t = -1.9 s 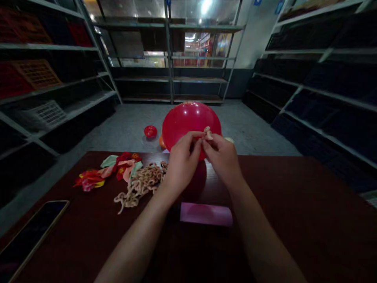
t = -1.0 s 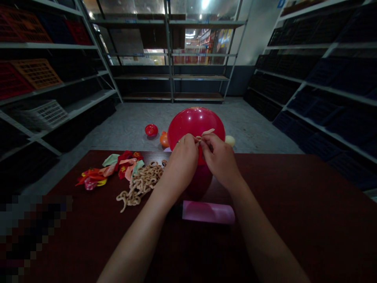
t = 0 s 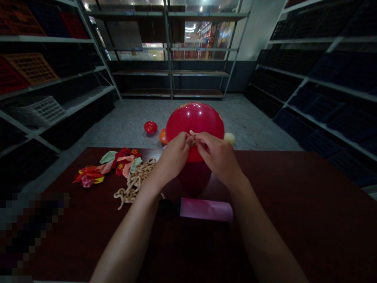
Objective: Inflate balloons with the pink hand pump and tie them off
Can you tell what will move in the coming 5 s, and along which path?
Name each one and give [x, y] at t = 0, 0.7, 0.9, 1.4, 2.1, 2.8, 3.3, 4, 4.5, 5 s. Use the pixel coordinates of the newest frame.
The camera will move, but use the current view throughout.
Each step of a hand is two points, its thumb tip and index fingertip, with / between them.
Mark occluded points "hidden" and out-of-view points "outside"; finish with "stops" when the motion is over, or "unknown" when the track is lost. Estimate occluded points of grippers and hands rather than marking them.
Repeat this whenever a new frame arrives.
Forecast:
red balloon with gold print: [195, 126] [196, 122] [195, 120] [190, 124] [206, 101] [224, 86] [216, 93] [202, 107] [200, 105] [200, 108]
beige balloon tie: [192, 135] [196, 134] [195, 134] [194, 136] [192, 130] [186, 130] [191, 127] [178, 134] [177, 133] [183, 134]
left hand: [192, 137]/[192, 145] [194, 140]/[194, 134] [193, 142]/[193, 139] [193, 142]/[193, 140] [186, 124]/[184, 129] [178, 116]/[183, 126] [191, 124]/[192, 131] [169, 115]/[171, 126] [167, 114]/[172, 125] [174, 115]/[173, 129]
right hand: [196, 142]/[187, 141] [199, 137]/[193, 137] [198, 139]/[192, 137] [197, 140]/[192, 140] [190, 139]/[189, 144] [192, 139]/[189, 142] [196, 133]/[194, 138] [188, 142]/[188, 149] [186, 143]/[186, 150] [192, 138]/[197, 151]

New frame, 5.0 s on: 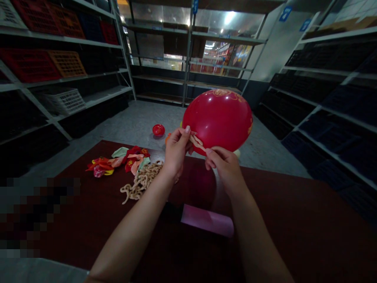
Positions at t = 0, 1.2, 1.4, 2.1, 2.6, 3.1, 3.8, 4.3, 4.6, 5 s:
red balloon with gold print: [217, 122] [214, 91] [194, 144] stops
beige balloon tie: [197, 142] [206, 118] [218, 115] hidden hidden hidden hidden hidden hidden hidden
pink hand pump: [201, 219] [201, 219] [201, 219] [195, 217] [208, 215] [207, 222] [208, 222] [210, 223] [215, 225] [227, 226]
peach balloon: [135, 164] [135, 164] [135, 164] hidden hidden hidden [135, 160] [131, 161] [156, 184] [208, 203]
left hand: [192, 124]/[189, 136] [209, 126]/[209, 116] [203, 135]/[203, 129] [134, 177]/[138, 168] [145, 191]/[144, 187] [135, 183]/[138, 184] [137, 167]/[135, 166] [131, 153]/[126, 160] [158, 163]/[158, 174] [202, 207]/[208, 205]
right hand: [205, 148]/[208, 160] [241, 180]/[233, 182] [237, 200]/[229, 200] [201, 219]/[205, 204] [212, 214]/[205, 207] [210, 221]/[206, 213] [212, 221]/[206, 211] [213, 221]/[207, 212] [203, 228]/[210, 215] [219, 224]/[214, 212]

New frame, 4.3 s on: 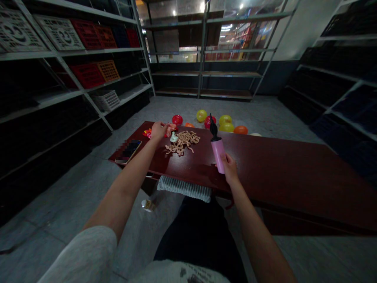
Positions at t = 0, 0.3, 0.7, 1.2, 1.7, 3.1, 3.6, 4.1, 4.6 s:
pink hand pump: [219, 153] [221, 152] [228, 152] [230, 151] [213, 153] [205, 157] [207, 159] [215, 165] [208, 169]
peach balloon: [168, 128] [187, 137] [219, 149] [219, 157] [171, 127] [174, 134] [179, 139] [187, 150] [177, 144]
left hand: [168, 123]/[166, 127] [187, 124]/[187, 131] [215, 152]/[218, 151] [216, 166]/[214, 167] [180, 125]/[182, 124] [185, 131]/[186, 132] [187, 137]/[189, 137] [195, 147]/[197, 146] [182, 136]/[190, 141]
right hand: [221, 153]/[218, 156] [215, 156]/[220, 156] [224, 154]/[223, 154] [226, 153]/[222, 154] [209, 161]/[213, 157] [205, 166]/[210, 156] [207, 168]/[210, 159] [217, 174]/[222, 170] [211, 179]/[214, 172]

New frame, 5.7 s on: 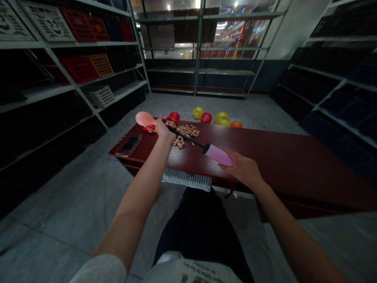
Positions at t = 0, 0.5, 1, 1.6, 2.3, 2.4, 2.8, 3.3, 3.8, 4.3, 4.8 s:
pink hand pump: [216, 154] [204, 148] [208, 147] [210, 147] [206, 147] [208, 148] [212, 153] [202, 146] [214, 153] [208, 149] [206, 149]
peach balloon: [145, 119] [164, 117] [166, 113] [167, 110] [161, 121] [154, 119] [150, 121] [161, 122] [147, 122] [156, 120] [157, 124]
left hand: [160, 110]/[164, 120] [176, 113]/[184, 125] unknown
right hand: [220, 163]/[221, 152] [206, 154]/[209, 145] [210, 155]/[213, 145] [214, 154]/[217, 146] [213, 155]/[215, 145] [215, 156]/[217, 146] [216, 161]/[218, 152] [206, 156]/[210, 146] [222, 159]/[224, 148] [211, 157]/[214, 148] [212, 157]/[215, 147]

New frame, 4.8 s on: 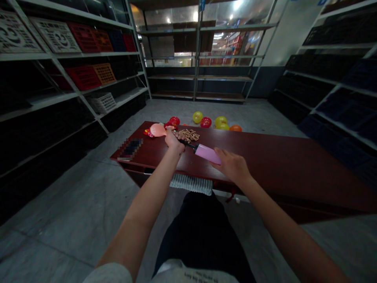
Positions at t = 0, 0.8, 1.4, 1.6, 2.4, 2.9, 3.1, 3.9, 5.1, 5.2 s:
pink hand pump: [206, 153] [208, 153] [205, 153] [213, 158] [201, 152] [214, 158] [217, 159] [202, 149] [209, 149] [207, 149]
peach balloon: [158, 130] [153, 130] [156, 130] [148, 131] [158, 127] [149, 128] [148, 128] [155, 127] [164, 127] [161, 130]
left hand: [168, 127]/[173, 135] [164, 124]/[171, 134] [169, 125]/[171, 134] [162, 127]/[164, 133] [174, 126]/[176, 134] [166, 127]/[165, 133] [165, 127]/[164, 132] [173, 126]/[172, 133] [180, 124]/[182, 135] [179, 125]/[180, 134]
right hand: [212, 161]/[215, 151] [213, 160]/[214, 150] [211, 162]/[213, 151] [219, 165]/[221, 156] [204, 159]/[207, 149] [219, 164]/[221, 155] [221, 165]/[224, 157] [208, 157]/[211, 147] [213, 157]/[217, 148] [213, 158]/[217, 150]

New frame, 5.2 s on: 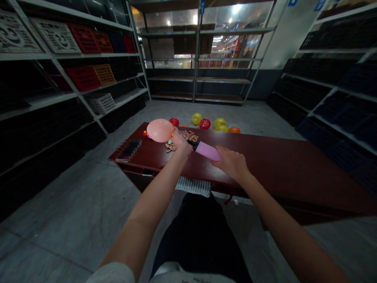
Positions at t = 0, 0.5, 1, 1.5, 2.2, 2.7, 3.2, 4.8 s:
pink hand pump: [206, 150] [221, 158] [211, 153] [215, 158] [211, 154] [207, 152] [211, 152] [212, 153]
peach balloon: [160, 130] [148, 129] [163, 128] [153, 127] [156, 127] [161, 125] [138, 120] [163, 113]
left hand: [178, 126]/[179, 136] [166, 126]/[165, 133] [180, 123]/[183, 137] [173, 125]/[172, 132] [177, 126]/[177, 134] [180, 125]/[179, 133] [162, 121]/[162, 129] [181, 118]/[180, 125]
right hand: [212, 159]/[216, 151] [227, 165]/[228, 159] [215, 162]/[219, 155] [221, 165]/[224, 157] [216, 162]/[220, 156] [212, 161]/[217, 155] [217, 159]/[219, 151] [217, 157]/[218, 151]

